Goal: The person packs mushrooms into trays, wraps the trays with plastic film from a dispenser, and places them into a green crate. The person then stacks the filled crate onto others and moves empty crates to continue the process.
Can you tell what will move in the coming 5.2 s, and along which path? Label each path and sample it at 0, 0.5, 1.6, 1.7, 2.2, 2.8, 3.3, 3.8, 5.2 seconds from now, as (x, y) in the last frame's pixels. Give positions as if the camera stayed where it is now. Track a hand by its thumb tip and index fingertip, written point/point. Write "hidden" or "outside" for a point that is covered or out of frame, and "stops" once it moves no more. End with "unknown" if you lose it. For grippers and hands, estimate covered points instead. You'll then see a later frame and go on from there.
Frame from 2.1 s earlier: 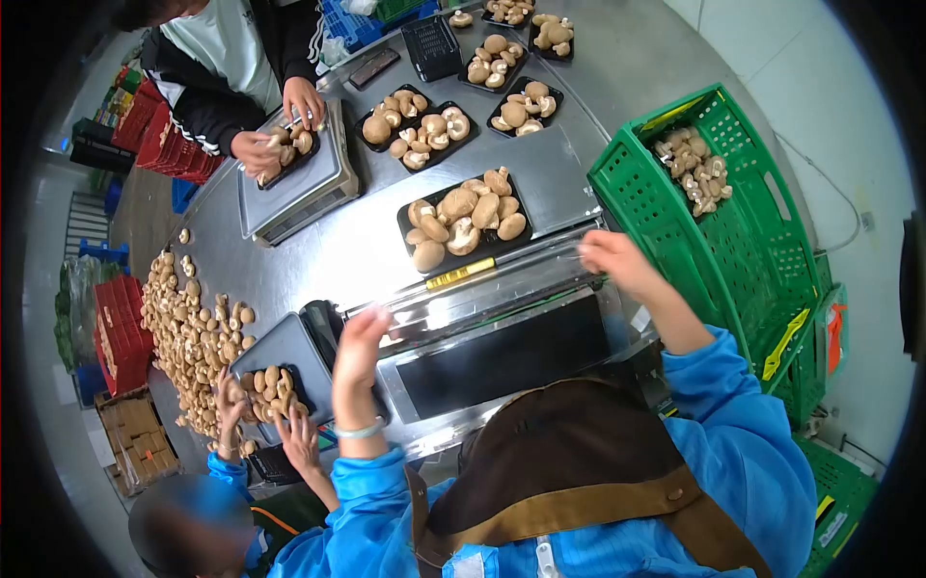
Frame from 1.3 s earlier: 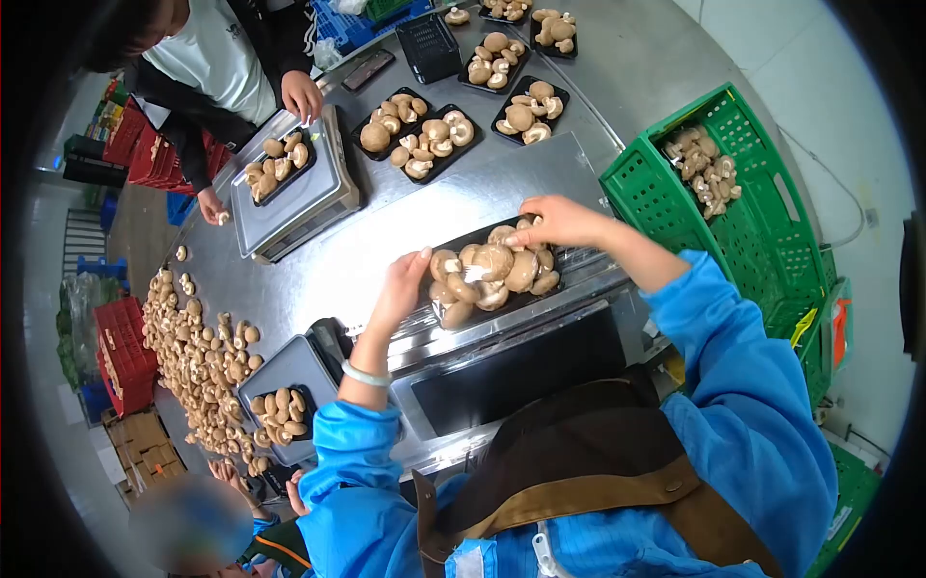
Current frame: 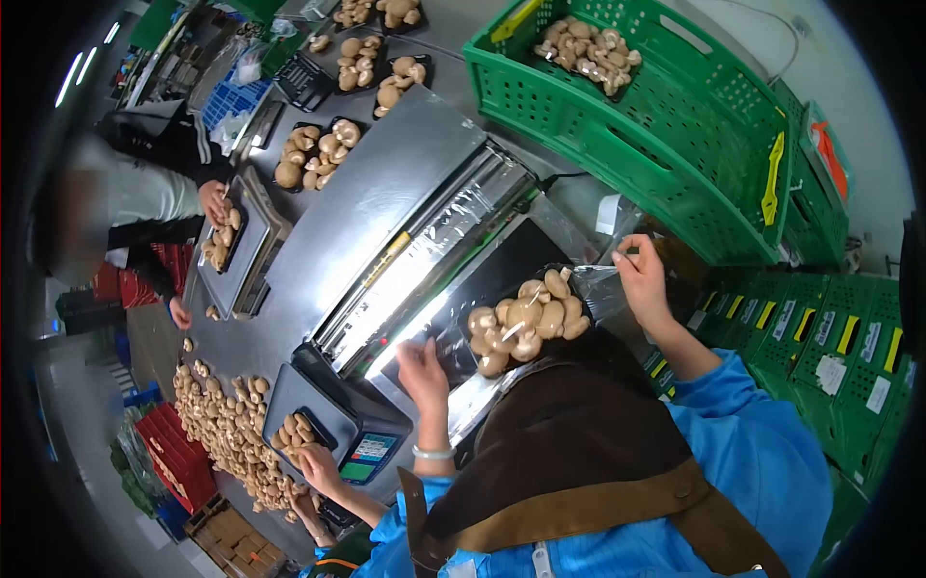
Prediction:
black tray of mushrooms: (527, 321) (567, 391) (649, 102) (647, 93) (645, 83) stops
black tray of mushrooms: (221, 238) (221, 238) (221, 238) (221, 238) (221, 238) (221, 238) (221, 238) (221, 238) (389, 213)
black tray of mushrooms: (295, 436) (295, 436) (295, 436) (295, 436) (295, 436) (306, 434) (286, 387) (377, 401) (288, 425)
clear plastic wrapping film: (521, 311) (432, 260) stops
left hand: (428, 343)/(417, 349) (524, 333)/(521, 324) (519, 213)/(522, 210) (495, 224)/(498, 220) (240, 447)/(247, 440) (293, 438)/(287, 429) (250, 409)/(265, 400) (341, 415)/(356, 408) (337, 226)/(321, 218)
right hand: (612, 256)/(619, 249) (560, 372)/(545, 386) (664, 96)/(676, 99) (667, 83)/(674, 77) (364, 171)/(357, 165) (316, 427)/(314, 419) (321, 362)/(305, 343) (424, 369)/(409, 347) (355, 189)/(351, 177)

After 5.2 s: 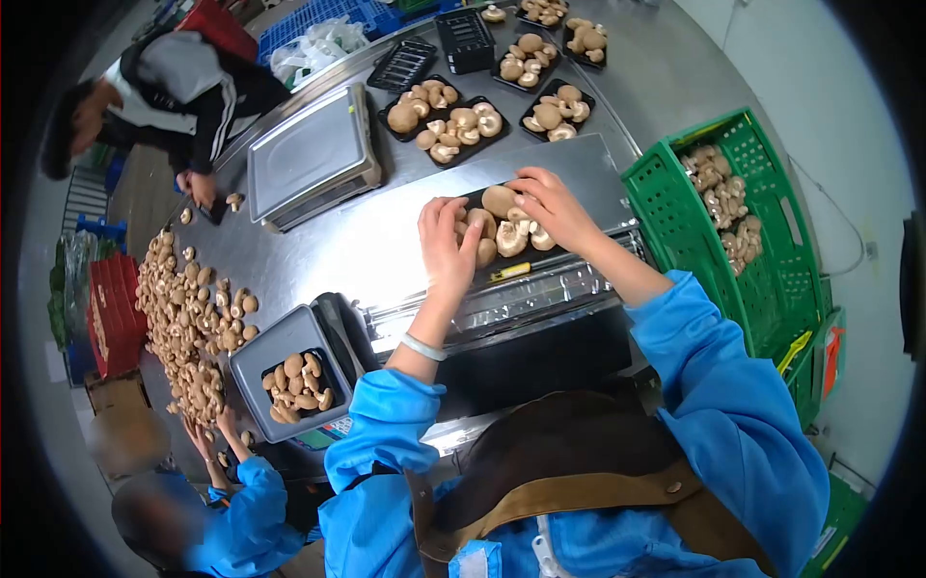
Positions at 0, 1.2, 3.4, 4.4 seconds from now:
black tray of mushrooms: (503, 227) (502, 222) (573, 407) (763, 291)
clear plastic wrapping film: (506, 299) (488, 198) (587, 295) (587, 295)
left hand: (477, 222)/(464, 203) (434, 188)/(432, 197) (552, 345)/(555, 324) (658, 315)/(657, 311)
right hand: (516, 199)/(511, 182) (538, 157)/(541, 155) (601, 394)/(591, 390) (778, 281)/(777, 292)

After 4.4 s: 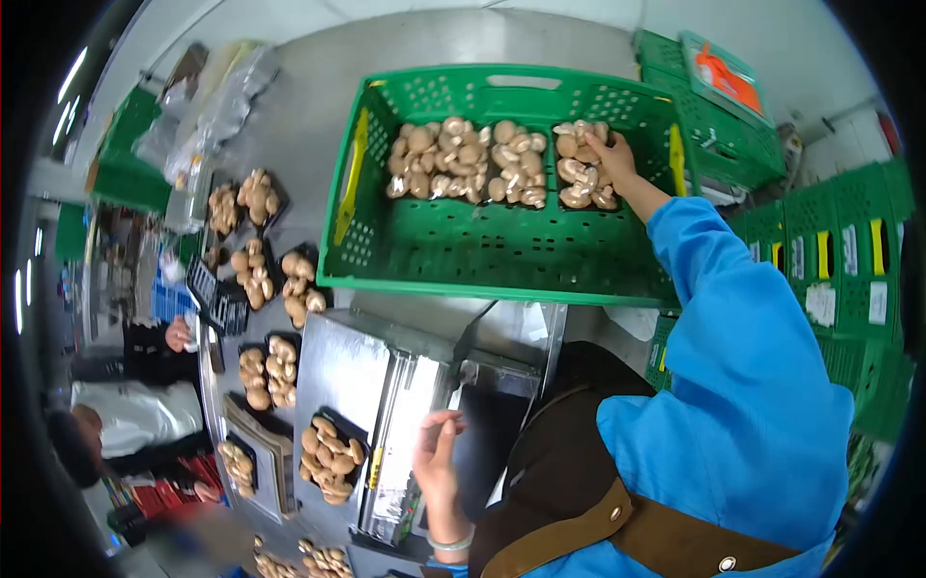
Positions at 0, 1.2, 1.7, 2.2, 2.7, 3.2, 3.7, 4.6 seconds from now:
black tray of mushrooms: (331, 457) (331, 457) (331, 457) (335, 460) (357, 519) (464, 487) (500, 468) (513, 528)
clear plastic wrapping film: (405, 448) (391, 478) (332, 522) (353, 449) (371, 494) (461, 470) (498, 451) (403, 451)
left hand: (450, 423)/(450, 416) (367, 529)/(368, 531) (302, 568)/(312, 565) (308, 471)/(314, 463) (324, 535)/(345, 530) (428, 507)/(434, 507) (439, 501)/(434, 503) (538, 467)/(540, 453)
right hand: (587, 132)/(604, 133) (396, 408)/(397, 386) (315, 437)/(332, 445) (313, 420)/(319, 410) (346, 486)/(338, 459) (455, 449)/(463, 428) (540, 399)/(544, 391) (560, 539)/(507, 504)

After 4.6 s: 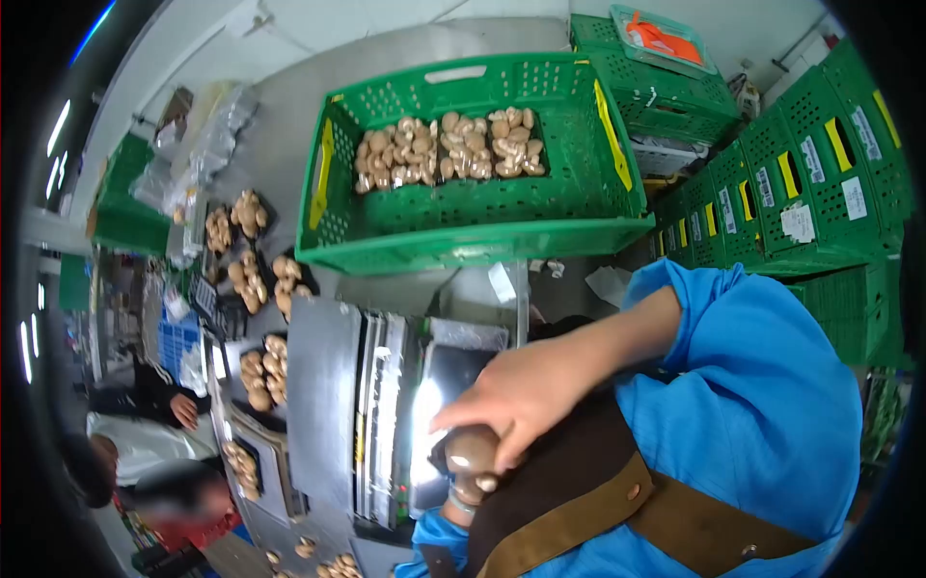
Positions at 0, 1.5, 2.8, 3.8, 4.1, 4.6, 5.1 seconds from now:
black tray of mushrooms: (472, 457) (562, 135) stops
black tray of mushrooms: (243, 468) (243, 468) (243, 468) (243, 468) (243, 468) (243, 468) (391, 408)
green plastic crate with yellow handles: (470, 166) (488, 179) (466, 163) stops
clear plastic wrapping film: (388, 419) (388, 419) (388, 419) (392, 426) (398, 416) (323, 408) (369, 420)
left hand: (494, 393)/(497, 381) (584, 244)/(559, 228) (286, 501)/(271, 498) (353, 510)/(357, 513) (367, 481)/(376, 488) (272, 463)/(279, 460) (321, 467)/(336, 461)
right hand: (510, 453)/(452, 416) (596, 171)/(601, 171) (302, 444)/(276, 426) (343, 368)/(343, 351) (375, 377)/(385, 368) (271, 371)/(276, 367) (324, 403)/(332, 396)

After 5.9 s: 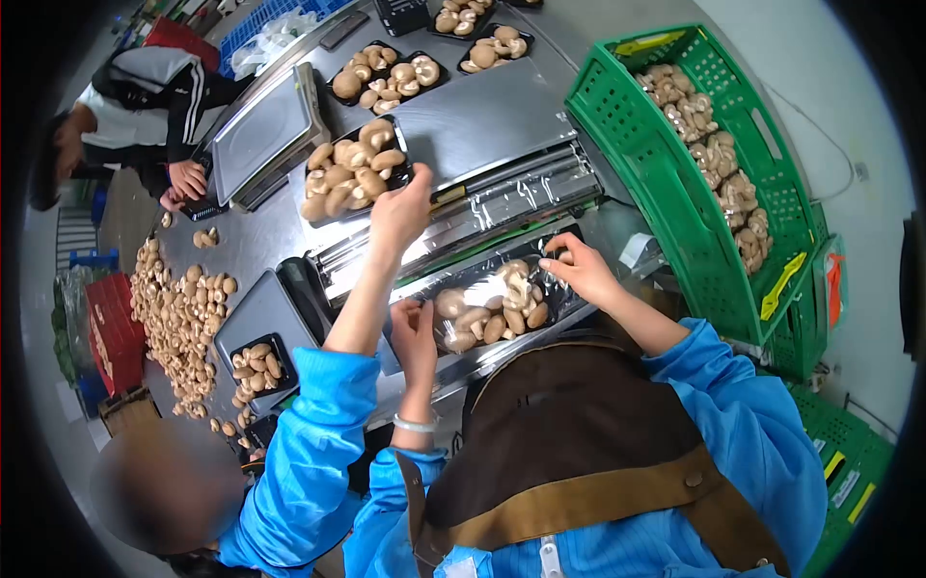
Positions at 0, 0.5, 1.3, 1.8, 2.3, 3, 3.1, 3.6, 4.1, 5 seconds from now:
black tray of mushrooms: (491, 306) (546, 324) (557, 316) (605, 388) (692, 98) (646, 93) stops
black tray of mushrooms: (353, 171) (353, 171) (353, 171) (353, 171) (353, 171) (425, 162) (432, 153) (426, 150) (426, 150) (442, 193)
clear plastic wrapping film: (486, 296) (546, 317) (469, 220) (469, 220) (469, 220) (469, 220) (469, 220) (452, 235) (452, 217) (447, 212)
left hand: (427, 302)/(423, 309) (453, 311)/(442, 307) (537, 276)/(545, 262) (622, 387)/(644, 365) (548, 212)/(551, 209) (403, 149)/(396, 126) (409, 141)/(402, 121) (370, 260)/(361, 268) (327, 245)/(327, 258) (369, 182)/(377, 197)
right hand: (542, 264)/(551, 255) (645, 291)/(647, 289) (595, 313)/(583, 310) (659, 377)/(639, 324) (716, 103)/(706, 101) (653, 88)/(659, 72) (583, 104)/(581, 81) (528, 184)/(556, 174) (559, 157)/(564, 170) (472, 168)/(484, 144)

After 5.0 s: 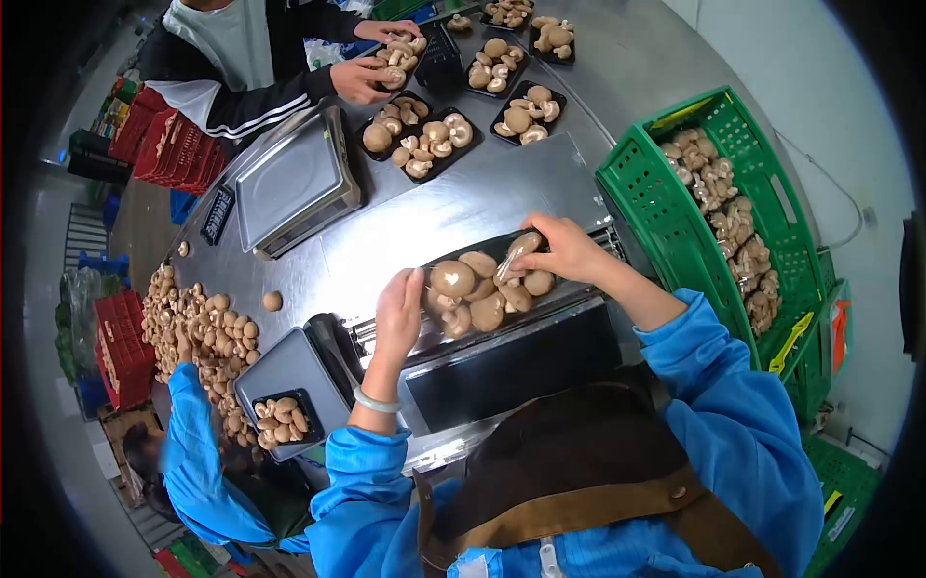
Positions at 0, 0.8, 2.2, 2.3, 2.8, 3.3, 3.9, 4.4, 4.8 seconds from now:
black tray of mushrooms: (488, 285) (536, 379) (770, 282) (782, 226) (680, 213) (679, 194) hidden hidden hidden
clear plastic wrapping film: (485, 292) (522, 365) (459, 314) stops
left hand: (416, 271)/(420, 281) (464, 388)/(455, 388) (665, 319)/(664, 311) (646, 265)/(647, 261) (645, 253)/(646, 251) (566, 277)/(567, 275) (273, 273)/(280, 283) (233, 414)/(251, 419) (240, 411)/(254, 407)
right hand: (517, 262)/(528, 234) (586, 347)/(592, 341) (780, 287)/(770, 252) (800, 231)/(785, 218) (701, 223)/(691, 229) (668, 214)/(665, 189) (286, 279)/(290, 269) (310, 421)/(318, 404) (315, 401)/(313, 373)

